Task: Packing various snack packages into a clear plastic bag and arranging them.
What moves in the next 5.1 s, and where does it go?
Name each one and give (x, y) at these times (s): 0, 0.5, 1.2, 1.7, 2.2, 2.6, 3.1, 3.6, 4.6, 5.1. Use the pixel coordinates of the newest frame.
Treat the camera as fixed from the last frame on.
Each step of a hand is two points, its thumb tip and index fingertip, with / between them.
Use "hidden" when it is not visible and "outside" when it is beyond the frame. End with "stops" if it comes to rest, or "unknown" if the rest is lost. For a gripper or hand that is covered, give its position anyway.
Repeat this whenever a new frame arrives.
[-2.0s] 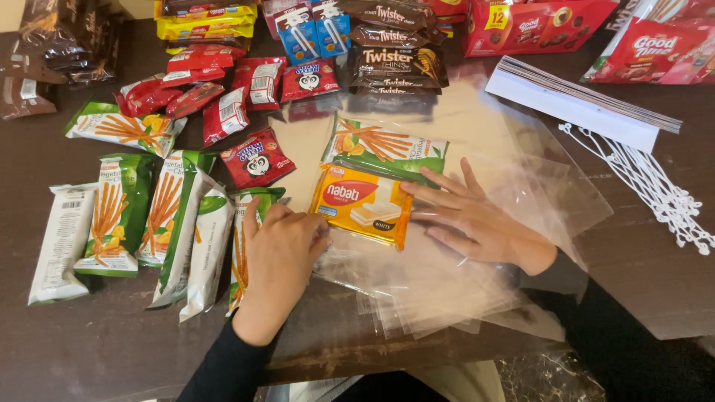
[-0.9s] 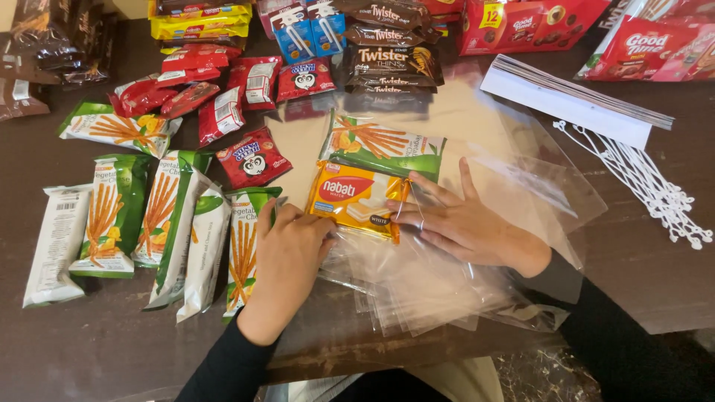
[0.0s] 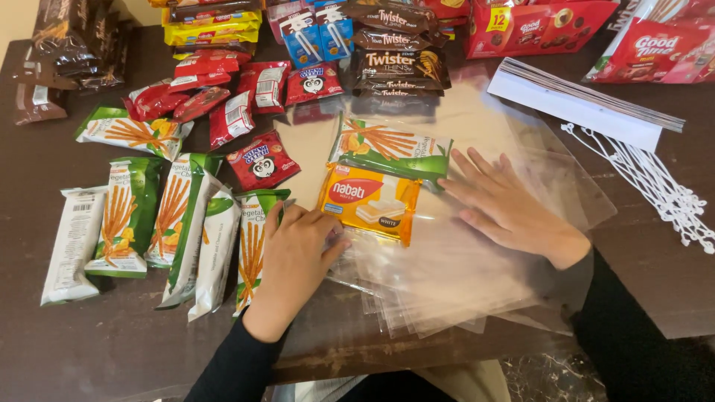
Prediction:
brown Twister Thins packet: (392, 18) (392, 18) (392, 18) (392, 18) (392, 18) (392, 18) (392, 18) (388, 16) (408, 30) (433, 65)
left hand: (344, 246)/(336, 235) (340, 248)/(334, 236) (342, 249)/(335, 233) (345, 249)/(336, 234) (345, 249)/(335, 233) (340, 236)/(332, 227) (350, 152)/(340, 150) (350, 134)/(346, 137) (355, 51)/(318, 46) (405, 119)/(396, 78)
right hand: (460, 215)/(437, 184) (466, 205)/(447, 165) (475, 210)/(465, 169) (487, 208)/(477, 158) (556, 207)/(538, 180) (623, 149)/(610, 150) (458, 73)/(456, 50) (409, 56)/(421, 33) (528, 48)/(515, 34) (513, 60)/(501, 67)

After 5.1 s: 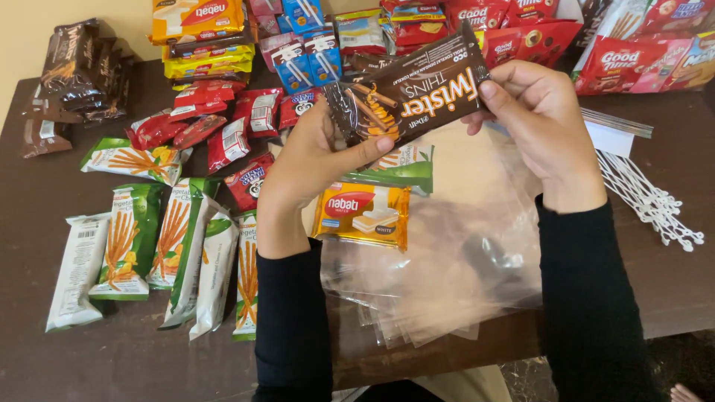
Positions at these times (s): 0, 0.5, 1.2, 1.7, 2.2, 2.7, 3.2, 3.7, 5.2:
brown Twister Thins packet: (409, 94) (407, 99) (433, 146) (450, 153) (413, 154) (386, 79) (419, 78) (433, 71) (398, 111)
left hand: (387, 142)/(378, 105) (387, 148)/(383, 117) (383, 154)/(397, 141) (404, 188)/(408, 147) (410, 145)/(409, 129) (348, 90)/(338, 73) (355, 93)/(342, 110) (356, 77)/(349, 104) (315, 66)/(311, 81)
right hand: (482, 85)/(473, 91) (474, 94)/(472, 101) (482, 91)/(478, 91) (483, 86)/(487, 92) (450, 122)/(438, 86) (445, 124)/(437, 118) (499, 62)/(500, 75) (518, 56)/(516, 69) (492, 71)/(488, 93)

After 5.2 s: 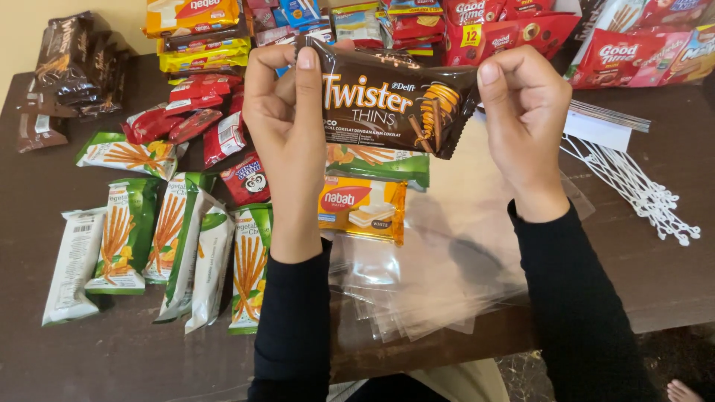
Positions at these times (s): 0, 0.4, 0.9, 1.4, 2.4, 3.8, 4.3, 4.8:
brown Twister Thins packet: (391, 103) (422, 98) (424, 100) (419, 95) (610, 193) (472, 230) (404, 240) (376, 248)
orange Nabati wafer packet: (361, 208) (361, 208) (361, 208) (361, 208) (361, 208) (361, 208) (361, 208) (352, 241)
left hand: (306, 57)/(303, 71) (338, 64)/(344, 80) (344, 67)/(346, 84) (330, 66)/(334, 80) (505, 235)/(495, 209) (529, 255)/(534, 229) (538, 266)/(539, 246) (537, 274)/(536, 260)
right hand: (486, 62)/(482, 85) (528, 55)/(511, 70) (525, 53)/(510, 66) (528, 46)/(515, 64) (661, 216)/(688, 198) (526, 236)/(510, 203) (455, 239)/(427, 214) (431, 232)/(394, 224)

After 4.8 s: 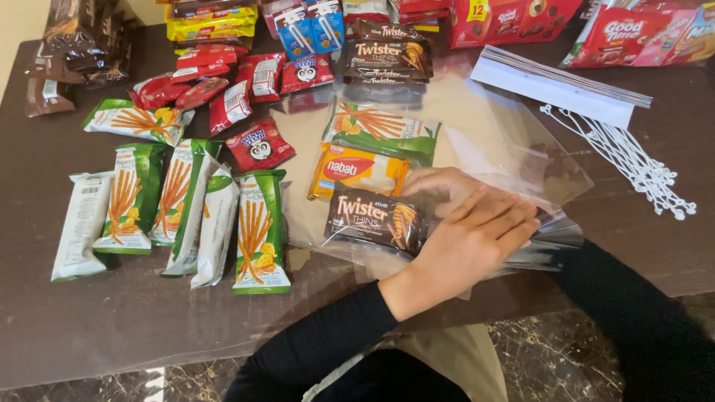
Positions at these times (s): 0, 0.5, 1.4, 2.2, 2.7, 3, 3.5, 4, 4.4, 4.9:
brown Twister Thins packet: (377, 219) (374, 216) (377, 221) (380, 211) (362, 213) (360, 213) (349, 206) stops
orange Nabati wafer packet: (357, 174) (357, 170) (352, 167) (353, 152) stops
green and white vegetable stick packet: (382, 131) (385, 127) (386, 125) (389, 118) stops
left hand: (533, 238)/(533, 225) (486, 264)/(497, 222) (383, 270)/(369, 224) (382, 268)/(369, 224) (382, 269)/(374, 225) (383, 272)/(386, 231) (387, 277)/(392, 236) (390, 281)/(398, 243) (391, 281)/(399, 243) (387, 277)/(392, 237)
right hand: (431, 205)/(395, 196) (412, 202)/(389, 184) (404, 199)/(365, 180) (419, 182)/(384, 170) (399, 200)/(373, 184) (401, 221)/(368, 191) (386, 224)/(370, 192) (387, 228)/(363, 193) (392, 229)/(371, 192) (395, 201)/(370, 193)

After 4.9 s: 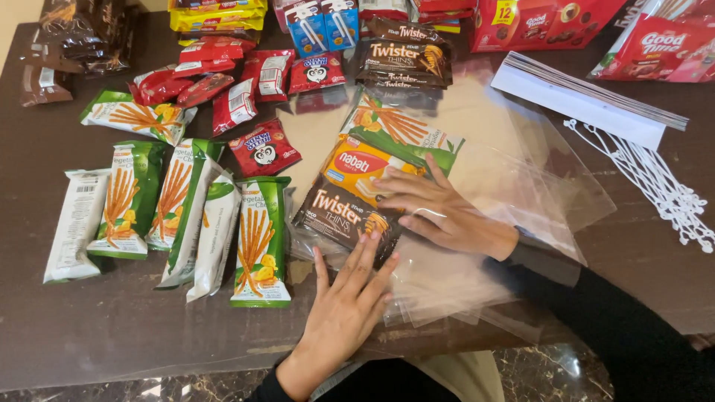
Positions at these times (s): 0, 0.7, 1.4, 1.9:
left hand: (390, 296)/(397, 256) (385, 248)/(367, 195) (384, 248)/(367, 197) (392, 254)/(381, 204)
right hand: (403, 220)/(377, 208) (396, 218)/(395, 219) (394, 236)/(371, 205) (394, 225)/(373, 210)

